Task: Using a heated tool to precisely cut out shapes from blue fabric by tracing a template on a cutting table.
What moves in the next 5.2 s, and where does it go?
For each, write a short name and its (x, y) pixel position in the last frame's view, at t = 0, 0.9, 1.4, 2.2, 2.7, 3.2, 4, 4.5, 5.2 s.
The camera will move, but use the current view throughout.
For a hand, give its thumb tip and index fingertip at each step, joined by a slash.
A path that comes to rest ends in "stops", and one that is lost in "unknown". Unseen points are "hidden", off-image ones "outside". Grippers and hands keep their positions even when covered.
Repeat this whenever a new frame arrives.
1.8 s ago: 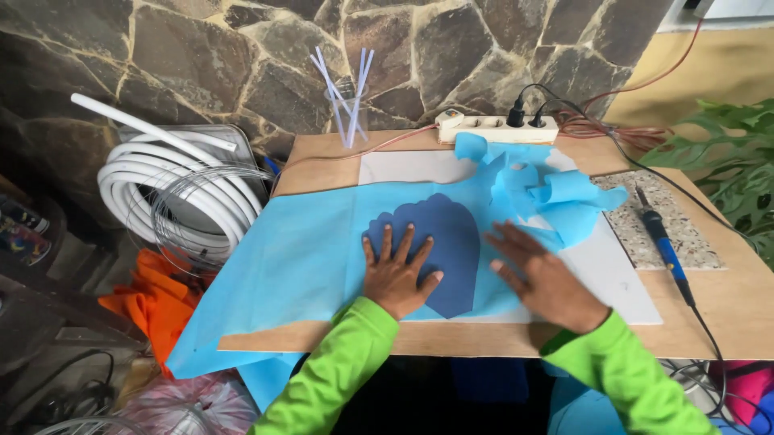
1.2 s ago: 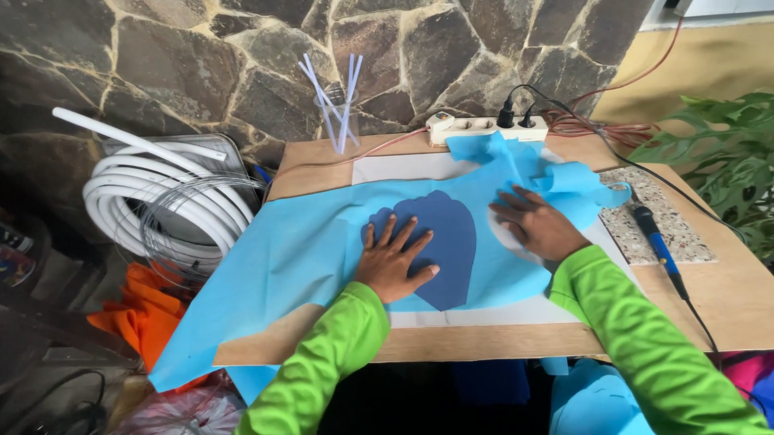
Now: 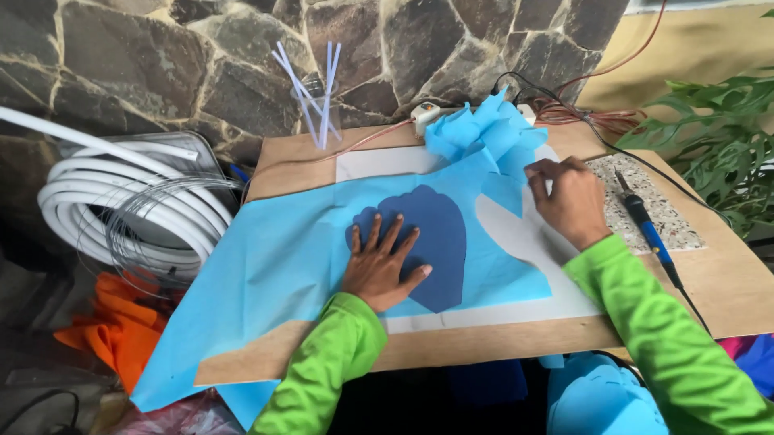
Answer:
dark blue scalloped petal template: (420, 244) (424, 252) (436, 250) (423, 246) (412, 243) (421, 247) stops
light blue fabric sheet: (312, 256) (312, 259) (311, 260) (305, 260) (300, 258) (296, 264) stops
left hand: (429, 270)/(417, 232) (429, 271)/(411, 231) (424, 279)/(413, 237) (387, 239)/(361, 207) (365, 236)/(370, 223) (378, 244)/(382, 232) stops
right hand: (535, 179)/(532, 172) (453, 211)/(461, 179) (488, 215)/(488, 180) (481, 295)/(463, 275) (486, 296)/(476, 282) (484, 291)/(473, 276) (474, 290)/(458, 268) (466, 293)/(452, 265) (469, 299)/(446, 283)

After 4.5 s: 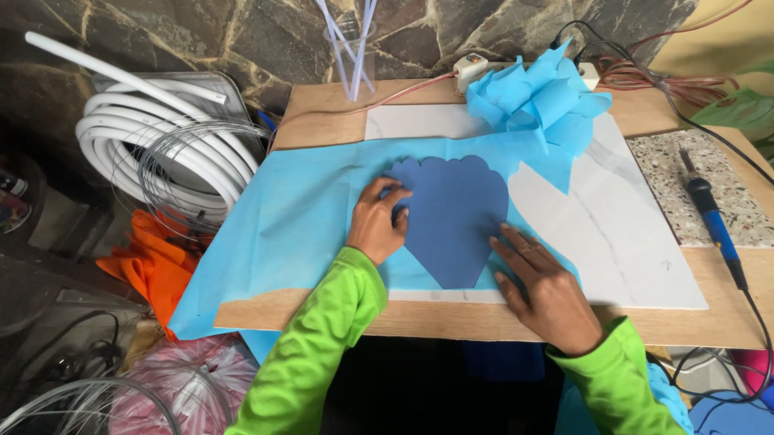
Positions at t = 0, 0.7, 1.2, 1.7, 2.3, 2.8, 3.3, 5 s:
blue and black soldering iron: (712, 219) (712, 219) (712, 219) (712, 219) (712, 219) (712, 219) (712, 219) outside
left hand: (404, 211)/(410, 195) (402, 212)/(409, 194) (402, 212)/(410, 194) (399, 210)/(409, 193) (393, 212)/(408, 187) (392, 212)/(407, 184) (396, 216)/(411, 204) (451, 280)/(476, 224)
right hand: (499, 273)/(486, 241) (501, 279)/(477, 259) (503, 281)/(476, 261) (507, 282)/(472, 269) (506, 283)/(473, 268) (505, 284)/(474, 270) (506, 284)/(473, 271) outside

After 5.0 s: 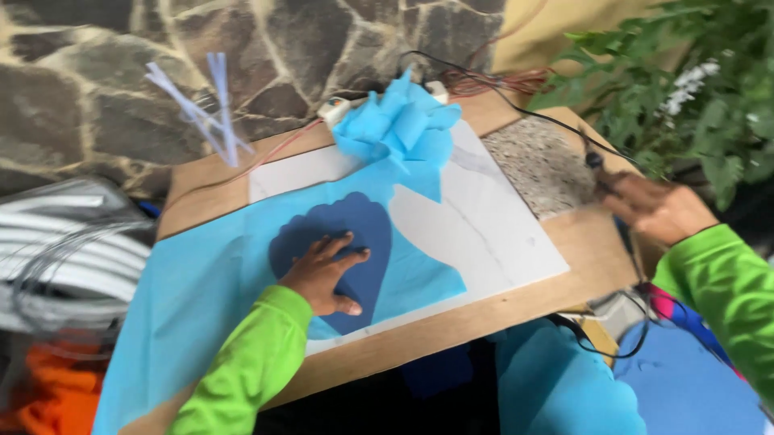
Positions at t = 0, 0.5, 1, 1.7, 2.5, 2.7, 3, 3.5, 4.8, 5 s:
blue and black soldering iron: (611, 197) hidden hidden (428, 226) (411, 234) (403, 246) (396, 259) (374, 282) (336, 355) (331, 367)

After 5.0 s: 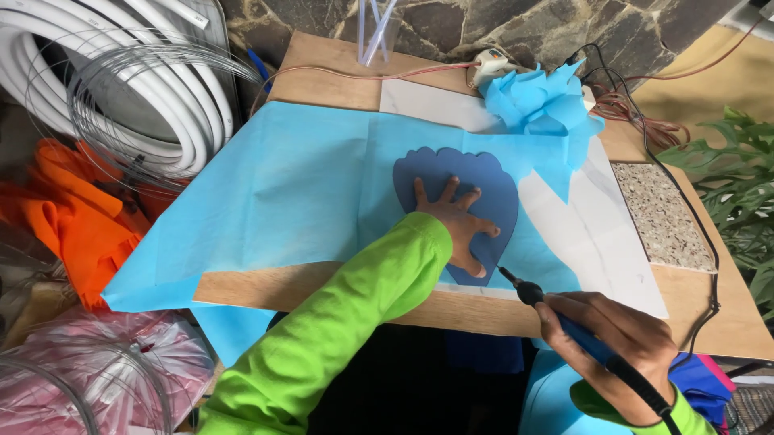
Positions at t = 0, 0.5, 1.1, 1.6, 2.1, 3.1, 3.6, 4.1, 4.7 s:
blue and black soldering iron: (574, 331) (574, 354) (600, 365) (613, 287) (556, 274) (612, 236) (600, 232) (591, 248) (580, 271)
right hand: (542, 311)/(548, 305) (534, 332)/(542, 325) (568, 349)/(567, 329) (597, 319)/(592, 312) (549, 306)/(549, 302) (585, 225)/(598, 216) (575, 222)/(587, 213) (565, 237)/(574, 228) (557, 265)/(563, 252)

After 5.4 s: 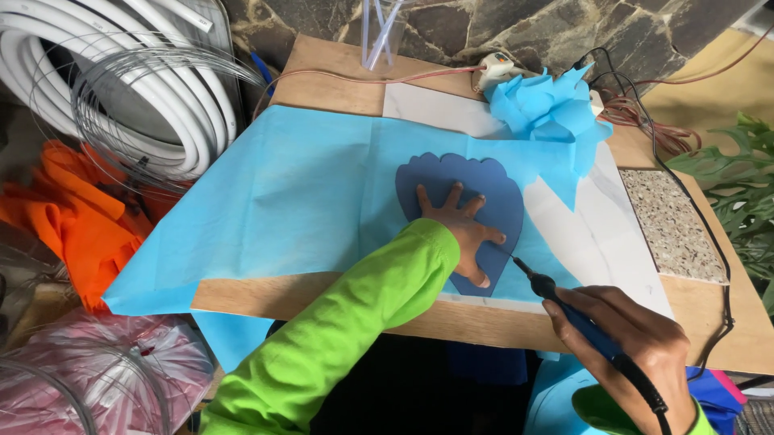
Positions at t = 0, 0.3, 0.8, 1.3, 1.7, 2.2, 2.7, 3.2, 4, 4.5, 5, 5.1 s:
dark blue scalloped petal template: (462, 217) (461, 218) (461, 217) (461, 217) (462, 219) (469, 217) (472, 214) (476, 213) (478, 214) (468, 219) stops
blue and black soldering iron: (580, 325) (577, 339) (575, 353) (572, 368) (625, 383) (578, 308) (576, 303) (597, 270) (586, 270) (697, 244) (624, 212) (622, 213)
left hand: (486, 290)/(502, 240) (486, 291)/(502, 241) (485, 291)/(502, 239) (485, 291)/(503, 239) (486, 291)/(503, 239) (492, 289)/(504, 231) (493, 285)/(504, 230) (497, 286)/(518, 222) (502, 282)/(522, 222) (496, 268)/(519, 213) stops
right hand: (553, 313)/(558, 298) (550, 326)/(552, 309) (548, 346)/(547, 326) (541, 363)/(538, 344) (615, 400)/(602, 351) (567, 327)/(564, 331) (565, 322)/(570, 322) (581, 287)/(593, 287) (578, 286)/(579, 272) (688, 252)/(664, 230) (590, 204)/(602, 193) (588, 204)/(599, 195)

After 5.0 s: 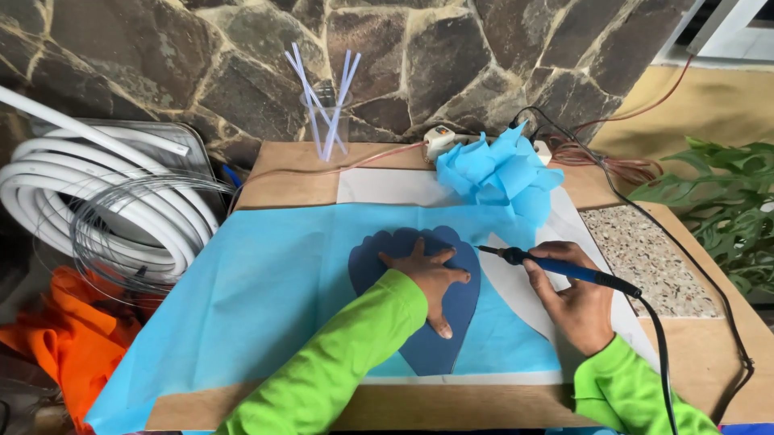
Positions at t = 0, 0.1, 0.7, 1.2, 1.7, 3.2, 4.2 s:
blue and black soldering iron: (559, 267) (558, 269) (550, 269) (543, 284) (535, 314) (556, 265) (548, 251)
right hand: (525, 264)/(534, 251) (525, 263)/(534, 253) (518, 266)/(527, 254) (513, 279)/(519, 272) (505, 302)/(511, 296) (522, 264)/(527, 253) (514, 246)/(517, 241)

